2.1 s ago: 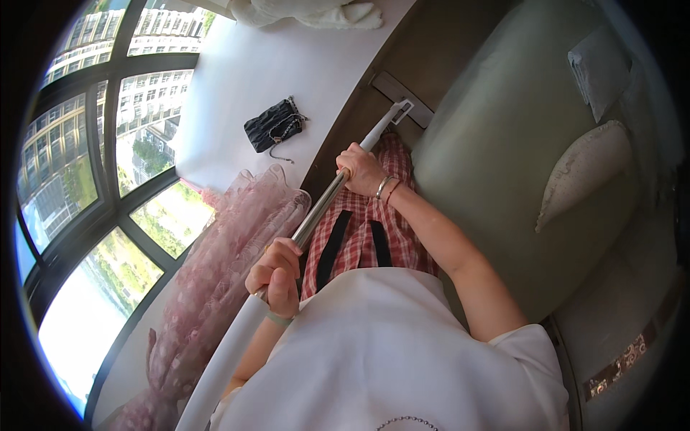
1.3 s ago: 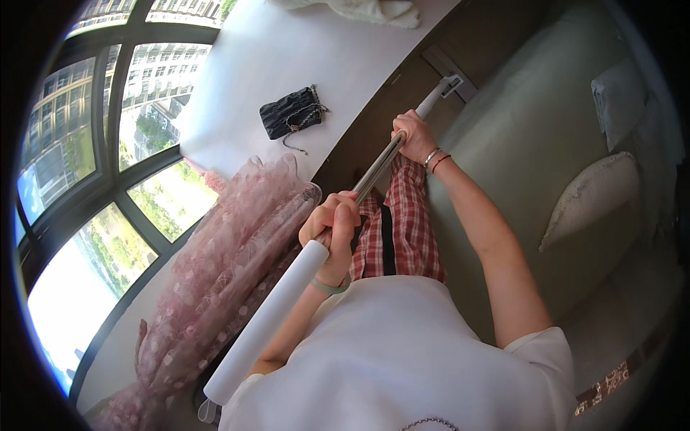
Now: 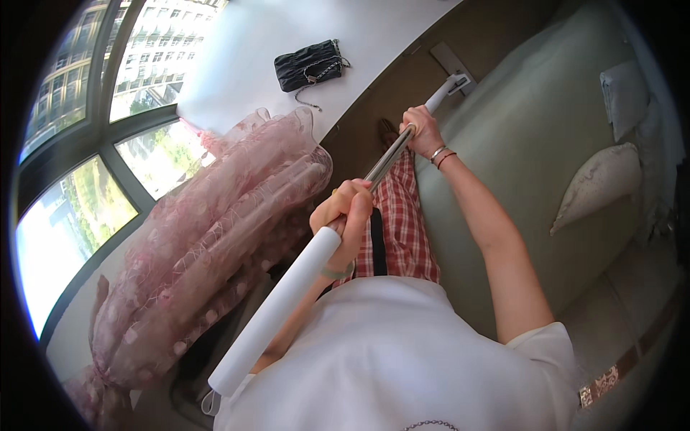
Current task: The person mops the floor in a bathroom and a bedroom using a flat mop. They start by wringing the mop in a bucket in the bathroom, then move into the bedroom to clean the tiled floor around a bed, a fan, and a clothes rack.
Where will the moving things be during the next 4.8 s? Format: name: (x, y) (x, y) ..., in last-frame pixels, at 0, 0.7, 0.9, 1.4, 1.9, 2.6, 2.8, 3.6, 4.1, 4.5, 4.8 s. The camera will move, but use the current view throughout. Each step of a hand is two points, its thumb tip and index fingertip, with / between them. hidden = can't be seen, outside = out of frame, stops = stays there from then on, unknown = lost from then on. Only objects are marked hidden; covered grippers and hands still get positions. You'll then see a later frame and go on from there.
white flat mop with metal pole: (399, 145) (342, 225) (391, 169) (373, 199) (350, 266) (331, 286) (331, 300) (349, 319) (357, 307) (393, 342) (400, 355)
left hand: (365, 195)/(362, 214) (304, 293)/(302, 304) (358, 230)/(353, 243) (342, 264)/(331, 277) (336, 321)/(332, 331) (317, 337)/(318, 343) (316, 350)/(319, 357) (342, 371)/(349, 373) (357, 351)/(364, 356) (391, 381)/(398, 383) (389, 392)/(396, 394)
right hand: (403, 123)/(409, 124) (352, 195)/(357, 194) (400, 143)/(408, 143) (381, 165)/(390, 167) (356, 233)/(361, 232) (343, 256)/(345, 254) (343, 272)/(344, 271) (359, 293)/(359, 291) (362, 281)/(362, 279) (394, 314)/(393, 314) (405, 330)/(406, 327)

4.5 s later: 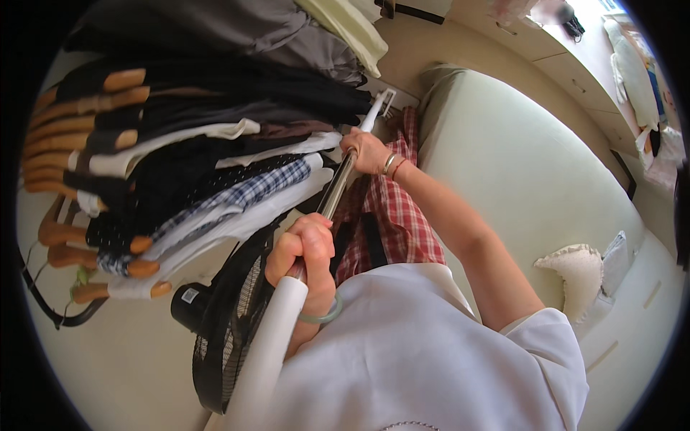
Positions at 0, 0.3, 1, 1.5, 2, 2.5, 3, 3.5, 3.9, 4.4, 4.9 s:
white flat mop with metal pole: (345, 170) (327, 209) (336, 171) (338, 274) (333, 298) (330, 270) (358, 264) (351, 263) (355, 257) stops
left hand: (310, 228)/(313, 254) (268, 258)/(276, 282) (294, 240)/(305, 257) (315, 339)/(319, 349) (305, 363)/(309, 368) (307, 335)/(310, 342) (336, 318)/(331, 327) (330, 302)/(322, 310) (328, 305)/(324, 310) (330, 294)/(324, 301) (335, 297)/(327, 306)
right hand: (351, 154)/(348, 154) (335, 192)/(338, 191) (345, 150)/(342, 148) (344, 236)/(345, 234) (341, 261)/(340, 259) (339, 235)/(339, 234) (361, 230)/(364, 230) (354, 235)/(356, 236) (364, 225)/(362, 225) (361, 226)/(362, 227) (351, 232)/(352, 232)

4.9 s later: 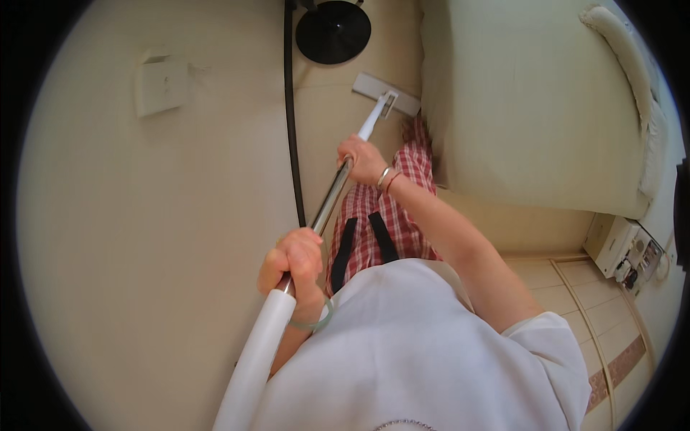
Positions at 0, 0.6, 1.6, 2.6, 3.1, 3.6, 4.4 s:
white flat mop with metal pole: (341, 179) (342, 164) (310, 208) (348, 184) (372, 129) (335, 205) (348, 77)
left hand: (298, 247)/(298, 272) (295, 246)/(300, 272) (229, 303)/(242, 330) (293, 288)/(293, 312) (327, 211)/(328, 228) (282, 308)/(278, 327) (308, 141)/(295, 173)
right hand: (344, 162)/(345, 161) (350, 146)/(345, 147) (319, 192)/(319, 189) (352, 169)/(351, 167) (377, 115)/(378, 114) (339, 188)/(340, 186) (358, 71)/(362, 69)

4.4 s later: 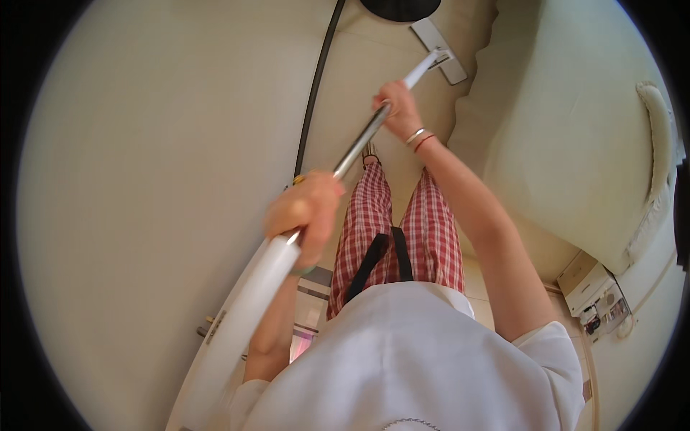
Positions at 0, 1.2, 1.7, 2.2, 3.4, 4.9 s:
white flat mop with metal pole: (375, 123) (375, 169) (392, 225) (379, 243) (416, 258) (485, 299)
left hand: (341, 204)/(326, 225) (345, 268)/(345, 279) (374, 321)/(365, 335) (359, 338)/(353, 343) (423, 328)/(410, 340) (478, 341)/(482, 344)
right hand: (381, 102)/(385, 102) (376, 149)/(377, 147) (376, 201)/(377, 200) (372, 216)/(373, 214) (395, 226)/(396, 227) (483, 261)/(479, 266)

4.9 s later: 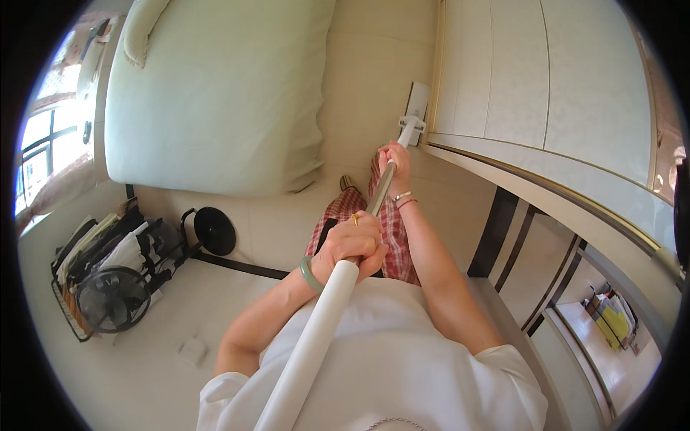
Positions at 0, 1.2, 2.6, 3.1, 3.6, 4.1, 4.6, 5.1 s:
white flat mop with metal pole: (386, 180) (425, 43) outside outside outside outside outside outside
left hand: (378, 242)/(356, 256) (444, 55)/(432, 53) outside outside outside outside outside outside
right hand: (380, 153)/(386, 158) (411, 43)/(418, 46) outside outside outside outside outside outside

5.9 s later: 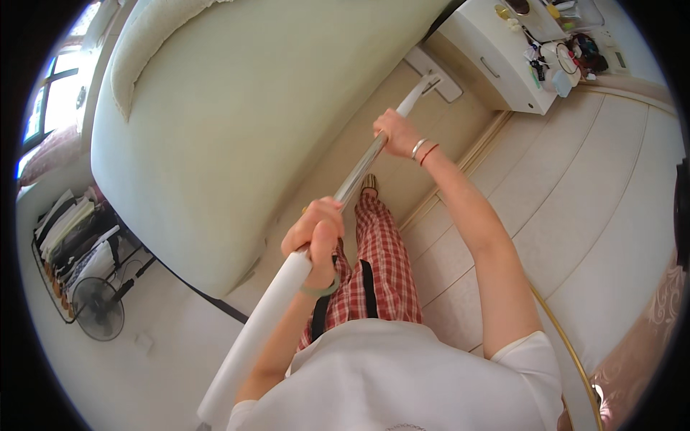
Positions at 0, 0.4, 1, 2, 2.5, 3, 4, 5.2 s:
white flat mop with metal pole: (372, 153) (360, 150) (361, 172) (361, 160) (361, 179) (318, 251) (350, 188) (303, 263)
left hand: (325, 223)/(327, 241) (307, 206)/(313, 227) (325, 250)/(322, 269) (329, 230)/(326, 259) (323, 251)/(328, 267) (269, 328)/(278, 344) (297, 252)/(300, 272) (246, 339)/(261, 352)
right hand: (380, 137)/(380, 137) (365, 138)/(365, 136) (358, 153)/(363, 154) (358, 145)/(360, 144) (364, 159)/(364, 156) (329, 229)/(330, 225) (362, 171)/(365, 168) (320, 243)/(320, 241)

